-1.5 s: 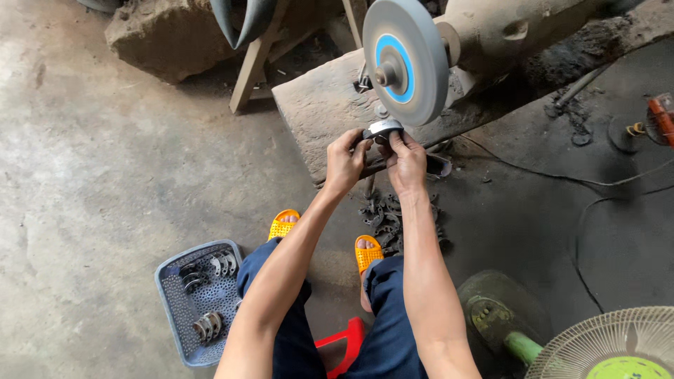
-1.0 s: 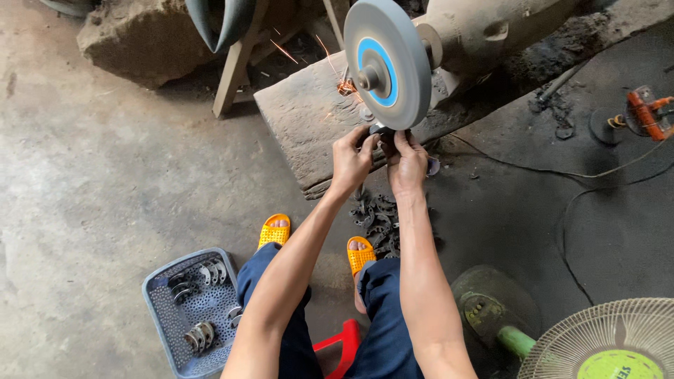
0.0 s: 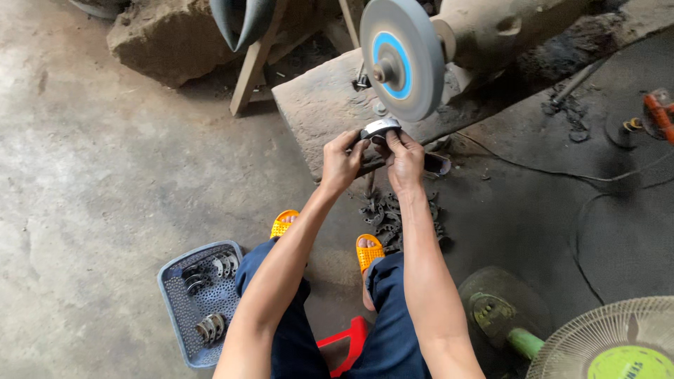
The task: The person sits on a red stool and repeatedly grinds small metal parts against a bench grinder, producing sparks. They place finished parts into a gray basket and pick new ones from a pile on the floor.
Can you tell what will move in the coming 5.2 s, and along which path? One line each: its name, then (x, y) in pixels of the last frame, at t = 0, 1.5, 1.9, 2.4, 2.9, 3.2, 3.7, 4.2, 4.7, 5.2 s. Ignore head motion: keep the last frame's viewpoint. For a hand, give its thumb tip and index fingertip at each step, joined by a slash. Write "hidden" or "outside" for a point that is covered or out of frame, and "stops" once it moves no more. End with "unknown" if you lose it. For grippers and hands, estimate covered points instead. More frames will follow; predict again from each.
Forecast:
curved metal brake shoe: (380, 127) (384, 131) (401, 125) (391, 129) (376, 167) (359, 255) (343, 330) (324, 321) (136, 346) (218, 337)
left hand: (368, 138)/(366, 132) (375, 148)/(373, 143) (385, 132)/(387, 123) (379, 140)/(377, 131) (367, 192)/(362, 176) (355, 285)/(355, 269) (347, 357)/(348, 342) (329, 356)/(324, 343) (162, 364)/(152, 372) (228, 344)/(221, 340)
right hand: (389, 130)/(386, 128) (391, 130)/(389, 129) (409, 129)/(410, 127) (399, 129)/(401, 124) (381, 160)/(380, 158) (367, 238)/(362, 235) (351, 319)/(349, 315) (339, 303)/(334, 300) (356, 255)/(351, 249) (361, 235)/(359, 233)

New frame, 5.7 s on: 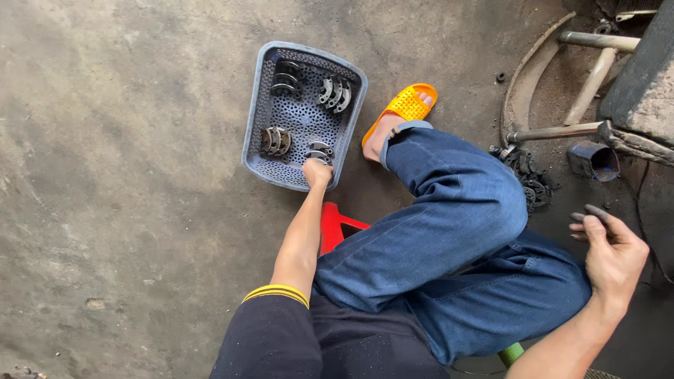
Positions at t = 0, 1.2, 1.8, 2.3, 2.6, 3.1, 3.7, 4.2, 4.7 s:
curved metal brake shoe: hidden hidden hidden hidden hidden (555, 245) outside outside outside
left hand: (333, 169)/(320, 167) (313, 169)/(315, 171) (633, 216)/(646, 219) (652, 272)/(658, 247) (632, 252)/(629, 228) (632, 254)/(636, 230) outside outside outside
right hand: (589, 217)/(585, 209) (589, 212)/(587, 205) (642, 258)/(652, 263) (523, 251)/(526, 251) (524, 210)/(525, 216) (568, 248)/(561, 241) outside outside outside

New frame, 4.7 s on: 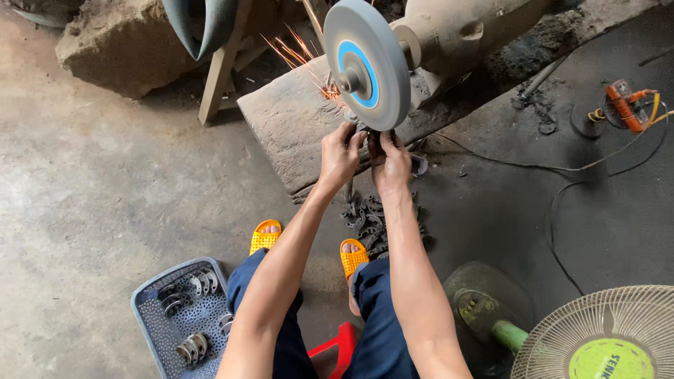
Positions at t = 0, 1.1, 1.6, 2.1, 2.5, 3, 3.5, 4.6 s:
left hand: (365, 132)/(360, 133) (355, 143)/(353, 144) (361, 142)/(359, 141) (361, 136)/(358, 136) (349, 145)/(348, 144) (355, 141)/(352, 139) stops
right hand: (384, 126)/(384, 126) (374, 127)/(375, 124) (382, 129)/(381, 128) (381, 128)/(381, 127) (369, 128)/(369, 126) (374, 128)/(375, 124) (371, 128)/(371, 126) (373, 129)/(372, 131)

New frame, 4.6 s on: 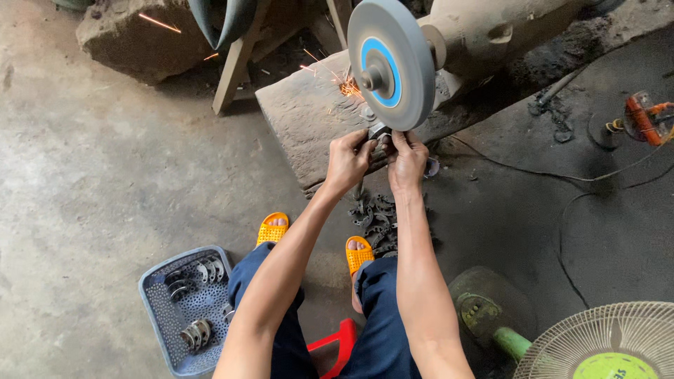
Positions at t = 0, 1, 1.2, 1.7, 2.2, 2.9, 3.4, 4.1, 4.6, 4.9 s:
curved metal brake shoe: (378, 130) (381, 127) (362, 129) (386, 132) (377, 129) (358, 127) (373, 127) (377, 128) (375, 126) (362, 131)
left hand: (373, 141)/(373, 138) (378, 136)/(376, 130) (351, 139)/(348, 133) (382, 143)/(380, 143) (371, 142)/(372, 137) (348, 144)/(347, 137) (365, 144)/(365, 143) (369, 140)/(368, 142) (367, 138)/(366, 136) (351, 146)/(351, 138)
right hand: (394, 127)/(392, 129) (397, 128)/(399, 127) (372, 131)/(371, 129) (401, 125)/(400, 128) (391, 126)/(390, 129) (369, 128)/(368, 126) (387, 129)/(385, 130) (392, 130)/(391, 132) (392, 129)/(391, 130) (373, 134)/(373, 133)

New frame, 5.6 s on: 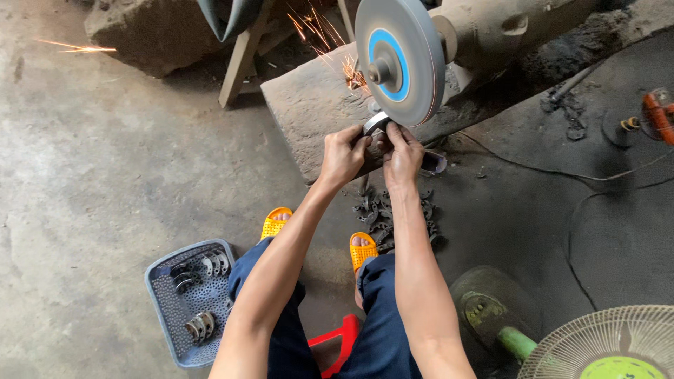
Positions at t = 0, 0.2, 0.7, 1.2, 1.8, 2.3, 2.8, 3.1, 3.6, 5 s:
curved metal brake shoe: (376, 122) (373, 119) (364, 117) (375, 123) (376, 120) (364, 126) (383, 127) (391, 128) (376, 132) (403, 126)
left hand: (367, 139)/(367, 141) (363, 137)/(364, 138) (352, 136)/(353, 132) (367, 139)/(368, 135) (365, 136)/(364, 129) (352, 141)/(349, 135) (378, 144)/(377, 137) (392, 139)/(391, 133) (363, 145)/(360, 139) (403, 129)/(402, 131)
right hand: (389, 124)/(389, 126) (386, 122)/(385, 124) (375, 121)/(374, 122) (388, 125)/(388, 127) (387, 123)/(386, 124) (376, 128)/(375, 127) (398, 123)/(397, 125) (411, 122)/(410, 126) (385, 134)/(385, 134) (426, 122)/(426, 121)

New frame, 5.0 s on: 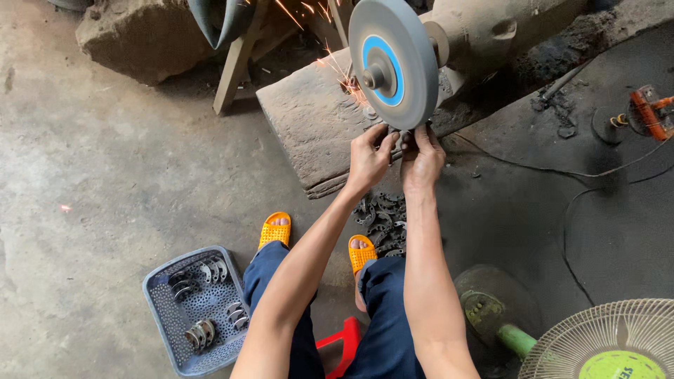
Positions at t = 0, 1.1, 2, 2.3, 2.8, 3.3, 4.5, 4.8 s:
curved metal brake shoe: (396, 130) (383, 132) (387, 132) (379, 132) (384, 133) (368, 133) (370, 131) (369, 125)
left hand: (396, 132)/(395, 134) (378, 143)/(377, 143) (386, 135)/(385, 131) (375, 146)/(375, 152) (385, 143)/(383, 152) (355, 148)/(353, 137) (355, 147)/(354, 138) (358, 144)/(360, 141)
right hand: (418, 125)/(418, 124) (401, 124)/(401, 124) (409, 126)/(408, 127) (395, 123)/(396, 123) (405, 121)/(402, 127) (377, 137)/(375, 135) (376, 135)/(375, 131) (379, 128)/(378, 128)

